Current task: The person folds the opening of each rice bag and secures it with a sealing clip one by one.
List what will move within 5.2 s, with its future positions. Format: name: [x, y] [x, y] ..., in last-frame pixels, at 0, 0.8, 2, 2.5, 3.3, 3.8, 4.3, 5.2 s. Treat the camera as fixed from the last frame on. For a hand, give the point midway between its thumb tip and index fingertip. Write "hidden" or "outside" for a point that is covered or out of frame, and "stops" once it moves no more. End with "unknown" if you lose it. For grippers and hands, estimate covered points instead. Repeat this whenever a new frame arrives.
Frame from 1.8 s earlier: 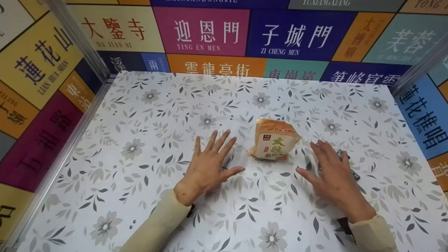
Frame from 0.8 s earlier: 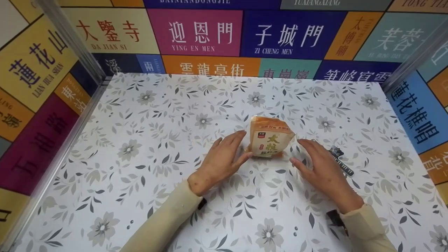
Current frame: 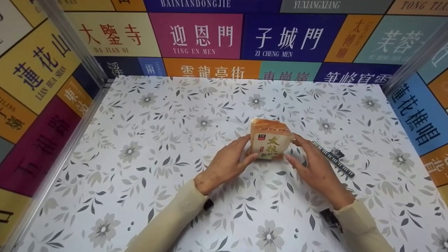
left hand: [260, 140] [261, 140] [270, 132] [272, 129] [277, 129] [277, 130] [280, 128] [284, 127]

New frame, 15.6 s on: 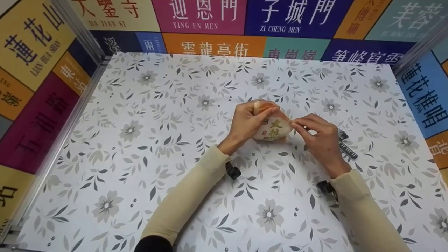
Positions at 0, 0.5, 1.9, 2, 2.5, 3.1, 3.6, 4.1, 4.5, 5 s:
black piano-pattern sealing clip: [344, 143] [344, 143] [344, 143] [344, 143] [344, 143] [344, 143] [344, 143] [344, 143] [329, 137] [331, 138]
right hand: [296, 119] [296, 120] [296, 122] [297, 121] [296, 122] [304, 120] [316, 128] [328, 131] [336, 129] [342, 129]

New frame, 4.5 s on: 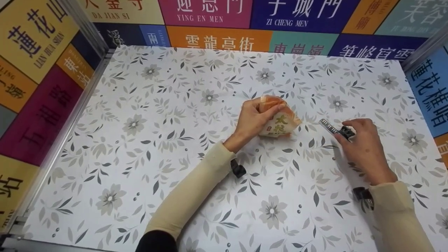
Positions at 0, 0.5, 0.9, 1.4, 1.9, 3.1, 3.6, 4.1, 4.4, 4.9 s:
black piano-pattern sealing clip: [341, 134] [343, 135] [340, 136] [335, 136] [335, 142] [326, 130] [317, 128] [315, 132] [317, 132] [320, 139]
right hand: [342, 126] [349, 127] [348, 131] [345, 126] [340, 131] [338, 122] [330, 120] [325, 123] [326, 124] [324, 129]

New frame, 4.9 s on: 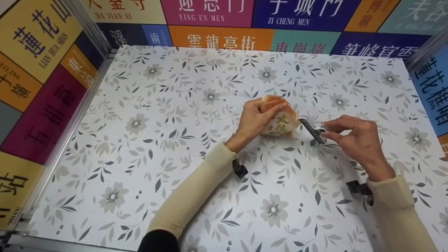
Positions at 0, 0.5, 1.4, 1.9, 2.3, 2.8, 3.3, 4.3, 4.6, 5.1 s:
black piano-pattern sealing clip: [313, 131] [311, 130] [308, 128] [306, 126] [304, 125] [304, 124] [303, 122] stops
right hand: [326, 127] [325, 126] [321, 125] [319, 122] [316, 119] stops

